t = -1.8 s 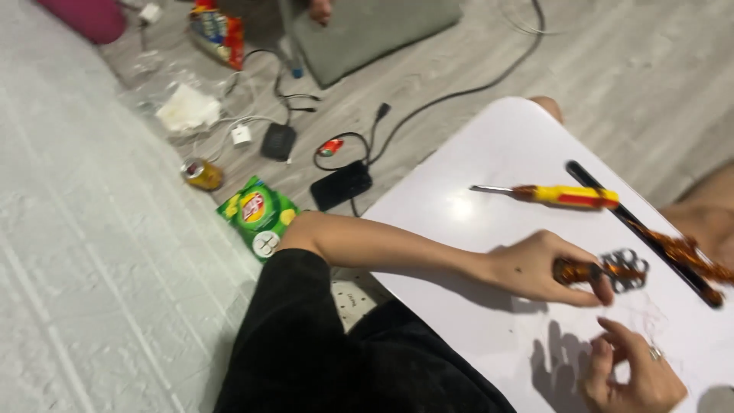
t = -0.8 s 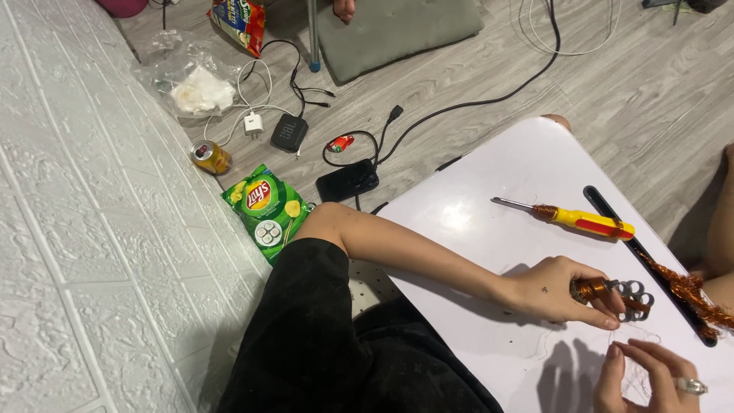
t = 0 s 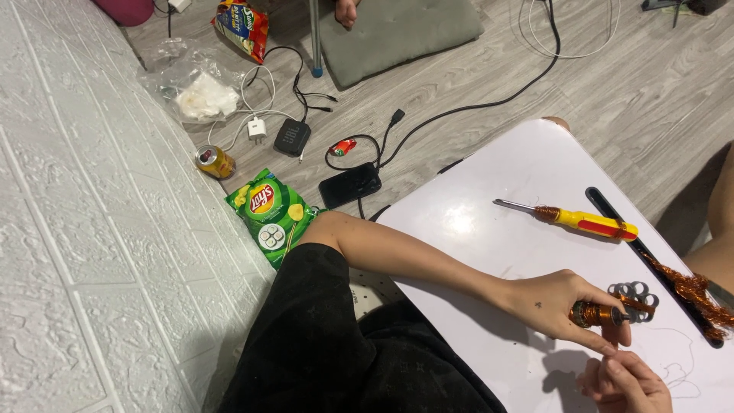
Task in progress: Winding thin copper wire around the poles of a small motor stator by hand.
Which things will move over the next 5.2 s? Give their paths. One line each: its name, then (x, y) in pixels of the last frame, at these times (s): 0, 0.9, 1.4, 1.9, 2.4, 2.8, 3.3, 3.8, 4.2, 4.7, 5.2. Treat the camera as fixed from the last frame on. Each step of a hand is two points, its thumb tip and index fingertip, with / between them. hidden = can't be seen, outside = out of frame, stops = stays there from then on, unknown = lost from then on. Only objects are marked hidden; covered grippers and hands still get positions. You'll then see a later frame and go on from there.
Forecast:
small copper-wound motor core with shaft: (595, 314) (588, 308) (587, 293) (593, 300) (586, 316) (589, 299) (589, 287) (590, 285) (591, 292) (589, 302) (590, 302)
thin loose copper wire strand: (665, 365) (708, 345) (700, 369) (712, 370) (686, 340) (726, 372) outside outside outside outside outside
left hand: (603, 353)/(619, 341) (602, 340)/(605, 342) (601, 324)/(606, 323) (609, 332)/(606, 329) (592, 346)/(596, 345) (607, 328)/(606, 327) (620, 319)/(622, 310) (623, 320)/(623, 305) (622, 337)/(622, 315) (613, 345)/(608, 328) (618, 338)/(618, 329)
right hand: (613, 364)/(599, 350) (611, 360)/(622, 357) (634, 346)/(637, 350) (639, 350)/(636, 355) (636, 347)/(636, 352) (706, 396)/(678, 397) outside (647, 354)/(652, 337) (617, 345)/(631, 345) (615, 350)/(633, 357) (638, 351)/(658, 362)

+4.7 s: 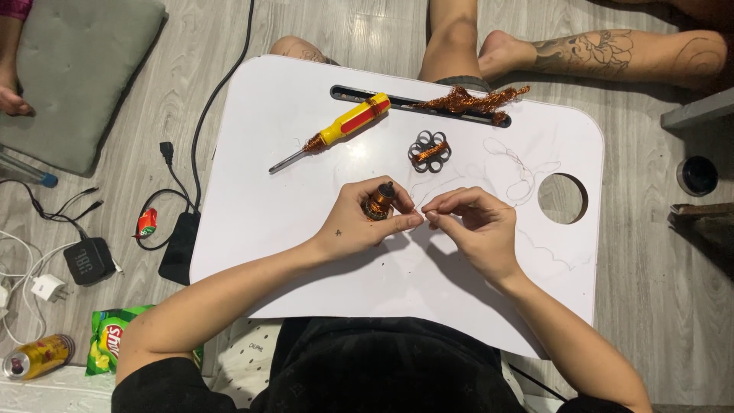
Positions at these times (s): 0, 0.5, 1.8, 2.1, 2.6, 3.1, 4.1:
thin loose copper wire strand: (510, 179) (514, 172) (485, 171) (491, 170) (491, 167) (482, 167) (485, 191)
left hand: (417, 219)/(407, 207) (414, 211)/(413, 202) (416, 215)/(418, 213) (418, 219)/(418, 217) (416, 213)/(421, 209) (414, 214)/(413, 212) (404, 207)/(406, 195)
right hand: (426, 217)/(438, 212) (437, 205)/(452, 201) (448, 203)/(452, 205) (442, 209)/(448, 209) (443, 203)/(439, 201) (452, 201)/(448, 194) (451, 212)/(471, 212)

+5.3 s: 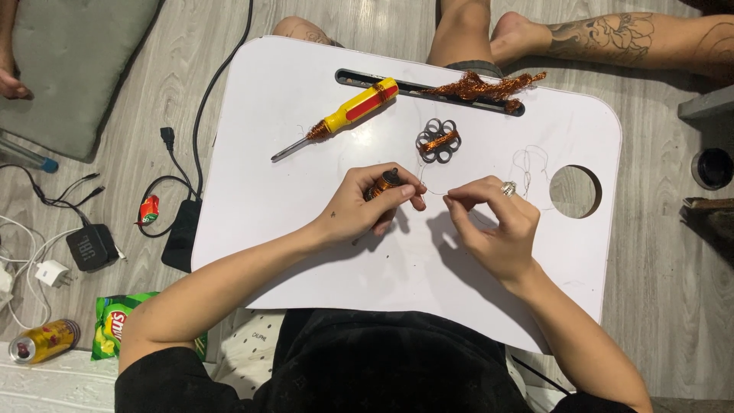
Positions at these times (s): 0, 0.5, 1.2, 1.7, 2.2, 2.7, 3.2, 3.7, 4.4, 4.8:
small copper-wound motor core with shaft: (382, 186) (386, 191) (385, 193) (385, 197) (388, 203) (391, 204) (391, 203) (388, 202) (392, 203) (399, 207)
thin loose copper wire strand: (516, 179) (512, 184) (516, 173) (510, 174) (518, 174) (507, 169) (507, 167) (507, 164) (503, 167) (509, 165)
left hand: (410, 187)/(419, 190) (412, 189)/(426, 189) (416, 197)/(419, 194) (416, 204)/(418, 200) (420, 207)/(423, 203) (419, 208)/(422, 208) (418, 206)/(421, 204) (417, 205)/(419, 206) (418, 209)/(417, 211) (416, 214)/(417, 222)
right hand: (451, 193)/(450, 193) (428, 204)/(423, 209) (433, 204)/(424, 205) (428, 216)/(426, 214) (431, 205)/(434, 203) (430, 208)/(434, 208) (428, 208)/(431, 206) (429, 203)/(432, 204) (431, 203)/(436, 211) (428, 200)/(432, 205)

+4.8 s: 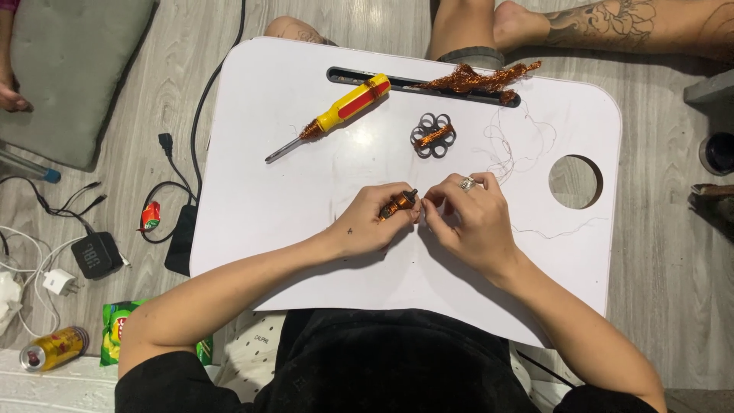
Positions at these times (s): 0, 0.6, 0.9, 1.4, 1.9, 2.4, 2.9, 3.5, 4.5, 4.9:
small copper-wound motor core with shaft: (396, 205) (395, 204) (392, 199) (391, 200) (392, 199) (384, 190) stops
thin loose copper wire strand: (505, 158) (505, 155) (505, 153) (493, 170) (495, 169) (497, 168) (502, 166) (500, 158) stops
left hand: (413, 211)/(413, 219) (413, 210)/(411, 217) (409, 208)/(403, 212) (410, 208)/(404, 212) (417, 211)/(406, 215) (410, 203)/(405, 204) (409, 210)/(406, 202) (406, 210)/(411, 197) (406, 200)/(412, 190) (410, 202)/(413, 190)
right hand: (424, 197)/(428, 202) (425, 199)/(431, 201) (434, 198)/(438, 207) (473, 279)/(486, 284) unknown

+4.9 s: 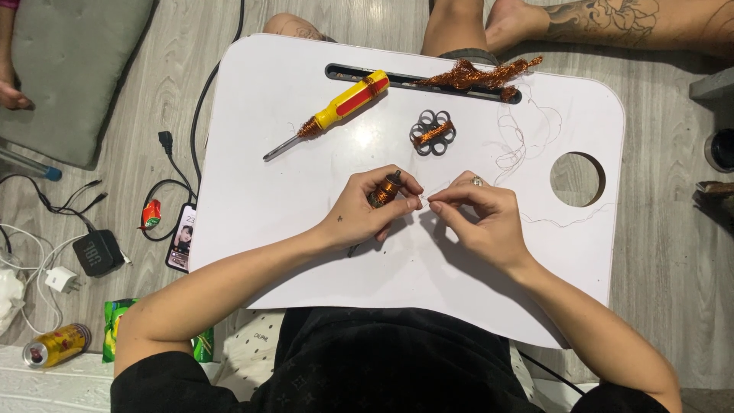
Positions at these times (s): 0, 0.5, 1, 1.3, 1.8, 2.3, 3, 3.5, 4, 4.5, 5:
small copper-wound motor core with shaft: (384, 190) (382, 187) (379, 183) (377, 182) (376, 182) (373, 180) (381, 185) (383, 185) (385, 186) (385, 186) (390, 192)
thin loose copper wire strand: (508, 158) (505, 149) (505, 158) (503, 160) (502, 158) (489, 150) (496, 151) (493, 151) (487, 157) (485, 166) (488, 169)
left hand: (413, 201)/(416, 190) (413, 196)/(411, 191) (411, 187)/(408, 187) (409, 186)/(407, 187) (409, 183)/(407, 186) (407, 178)/(411, 173) (411, 193)/(412, 187) (408, 192)/(412, 189) (408, 194)/(411, 194) (410, 197)/(413, 195) (415, 203)/(416, 201)
right hand: (431, 207)/(430, 202) (431, 210)/(427, 202) (441, 223)/(445, 217) (436, 201)/(441, 210) (442, 218)/(444, 222) (451, 192)/(456, 186) (430, 204)/(433, 207) (450, 208)/(447, 208) (481, 194)/(468, 185) (624, 167)/(563, 104) (639, 184)/(642, 91)

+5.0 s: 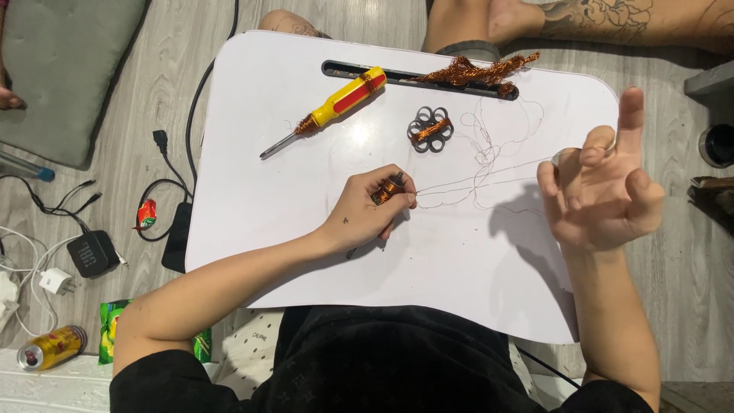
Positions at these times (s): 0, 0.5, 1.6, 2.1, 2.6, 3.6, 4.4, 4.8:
small copper-wound motor core with shaft: (387, 189) (382, 188) (394, 211) (389, 202) (390, 202) (395, 207) (391, 197) (395, 209)
thin loose copper wire strand: (484, 166) (482, 163) (480, 155) (480, 156) (481, 156) (480, 156) (479, 155) (474, 151)
left hand: (412, 200)/(413, 199) (410, 196)/(411, 195) (416, 211)/(414, 211) (410, 202)/(412, 203) (409, 209)/(414, 208) (416, 213)/(416, 213) (412, 205)/(413, 205) (418, 213)/(420, 214)
right hand: (634, 180)/(638, 87) (513, 174)/(532, 166) (435, 197)/(432, 204) (427, 203)/(427, 211) (435, 202)/(434, 205) (436, 199)/(430, 199) (449, 191)/(446, 192) (459, 186)/(446, 183)

